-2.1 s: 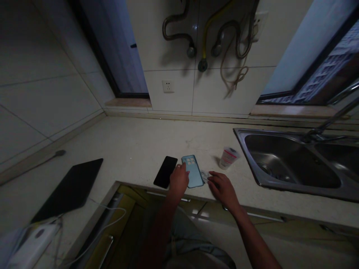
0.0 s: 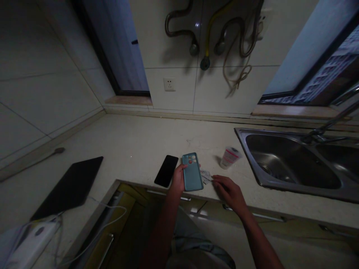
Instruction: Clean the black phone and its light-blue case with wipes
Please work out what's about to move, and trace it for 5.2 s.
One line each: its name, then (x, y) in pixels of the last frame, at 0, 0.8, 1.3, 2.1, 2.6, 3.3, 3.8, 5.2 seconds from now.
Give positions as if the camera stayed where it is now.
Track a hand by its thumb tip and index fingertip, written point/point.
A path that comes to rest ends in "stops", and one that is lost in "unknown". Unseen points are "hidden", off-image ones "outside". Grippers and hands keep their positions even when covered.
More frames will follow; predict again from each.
right hand: (217, 184)/(212, 181) (226, 176)/(230, 169) (224, 174)/(230, 166) (225, 170)/(232, 162) (225, 168)/(229, 162) (225, 168)/(230, 162) (226, 169)/(230, 162) (206, 173)/(205, 175)

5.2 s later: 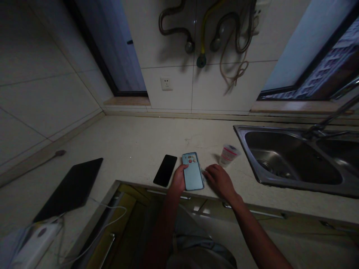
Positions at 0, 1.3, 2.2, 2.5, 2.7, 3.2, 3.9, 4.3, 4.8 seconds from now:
white wipe: (205, 174) (205, 174) (205, 174) (205, 174) (205, 174) hidden hidden (221, 161) (221, 161)
clear bottle with pink label: (228, 155) (228, 155) (230, 160) (225, 163) (223, 166) (226, 169) (252, 166) (251, 166) (253, 164)
left hand: (188, 165)/(192, 160) (193, 168)/(186, 158) (216, 164)/(209, 156) (209, 164)/(209, 161) (204, 162)/(207, 161) (201, 160)/(207, 162) (216, 173)/(217, 168) (220, 166)/(210, 170) (215, 160)/(209, 168)
right hand: (205, 172)/(204, 173) (233, 168)/(235, 166) (226, 163)/(231, 155) (223, 164)/(222, 160) (221, 167)/(220, 162) (227, 170)/(226, 164) (255, 165)/(257, 164) (254, 164)/(255, 163) (256, 162)/(256, 159)

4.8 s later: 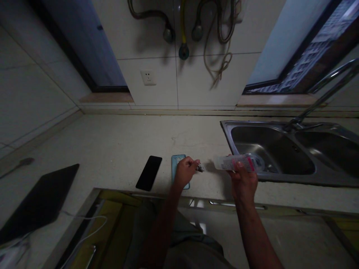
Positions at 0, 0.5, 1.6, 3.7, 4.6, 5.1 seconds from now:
light-blue phone case: (179, 171) (179, 171) (179, 171) (179, 171) (185, 172) (186, 169)
white wipe: (198, 167) (196, 165) (196, 175) (193, 171) (198, 173) (198, 165)
clear bottle with pink label: (236, 163) (226, 162) (224, 164) (224, 153) stops
left hand: (199, 160)/(194, 168) (195, 158)/(191, 165) (193, 164)/(195, 163) (195, 167)/(194, 166) (179, 165)/(178, 160) (177, 157)/(184, 153)
right hand: (238, 162)/(239, 158) (225, 163)/(224, 157) (230, 163)/(227, 157) (195, 172)/(195, 165) (203, 167)/(205, 169) (201, 165)/(203, 167)

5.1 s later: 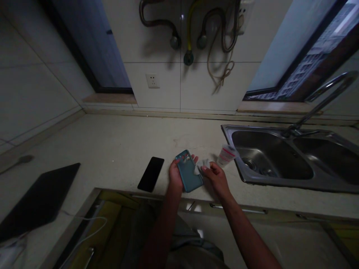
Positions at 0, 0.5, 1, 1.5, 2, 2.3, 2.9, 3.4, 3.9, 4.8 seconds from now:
light-blue phone case: (188, 171) (192, 177) (190, 173) (190, 172) (191, 175) (192, 174) (193, 178) (191, 173) (190, 174) (189, 179)
white wipe: (201, 167) (190, 157) (190, 177) (196, 173) (195, 170) (195, 168) (190, 157) (190, 184) (195, 184) (205, 166)
left hand: (180, 159)/(186, 155) (184, 156)/(193, 155) (176, 156)/(189, 154) (177, 156)/(189, 155) (181, 157)/(191, 157) (181, 156)/(194, 156) (185, 157)/(195, 156) (179, 157)/(191, 158) (179, 157)/(192, 158) (188, 160)/(191, 161)
right hand: (205, 166)/(206, 169) (190, 166)/(185, 160) (190, 193)/(181, 188) (193, 194)/(192, 178) (186, 176)/(186, 163) (202, 175)/(196, 171) (190, 164)/(182, 162) (192, 191)/(186, 194) (202, 189)/(200, 193) (214, 163)/(215, 164)

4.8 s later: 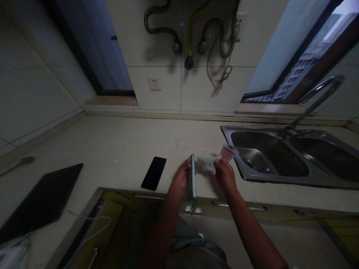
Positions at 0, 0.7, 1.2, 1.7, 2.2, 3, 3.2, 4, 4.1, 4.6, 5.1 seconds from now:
light-blue phone case: (191, 177) (194, 174) (193, 172) (193, 171) (196, 174) stops
white wipe: (206, 164) (190, 162) (187, 160) (189, 174) (192, 169) (195, 162) (192, 166) (200, 177) (198, 179) (198, 183) (211, 181)
left hand: (190, 160)/(192, 161) (185, 157)/(192, 157) (185, 157)/(195, 153) (182, 157)/(192, 155) (184, 158)/(195, 155) (188, 158)/(195, 158) (185, 157)/(197, 157) (182, 157)/(192, 154) stops
right hand: (215, 161)/(216, 162) (194, 171)/(190, 164) (185, 168)/(182, 156) (191, 191)/(184, 180) (196, 182)/(199, 163) (182, 181)/(182, 163) (186, 190)/(182, 177) (204, 189)/(199, 186) (201, 191)/(197, 190) (204, 191)/(199, 190) (218, 182)/(214, 182)

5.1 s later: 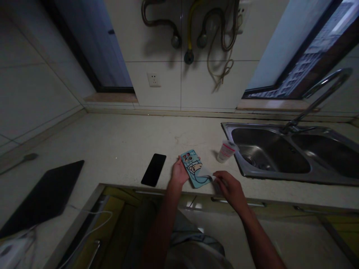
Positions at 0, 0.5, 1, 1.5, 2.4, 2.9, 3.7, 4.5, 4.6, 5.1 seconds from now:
black phone: (154, 170) (154, 170) (154, 170) (154, 170) (175, 169) (187, 172) (187, 175) (183, 171) (183, 171) (185, 174)
white wipe: (210, 178) (203, 171) (193, 178) (199, 167) (202, 170) (188, 171) hidden (185, 169) (182, 162) (182, 167)
left hand: (182, 154)/(192, 153) (188, 158)/(190, 153) (191, 160)/(191, 155) (171, 165)/(162, 156) (178, 161)/(176, 159) (178, 158)/(185, 156) (172, 157)/(185, 155) (176, 158)/(186, 158) (177, 159)/(186, 157) (171, 157)/(183, 157)
right hand: (217, 179)/(213, 178) (206, 177)/(209, 178) (196, 178)/(195, 179) (206, 172)/(206, 173) (213, 163)/(209, 165) (189, 160)/(189, 166) (176, 171)/(177, 155) (186, 183)/(186, 164) (183, 173)/(184, 157) (172, 166)/(171, 162)

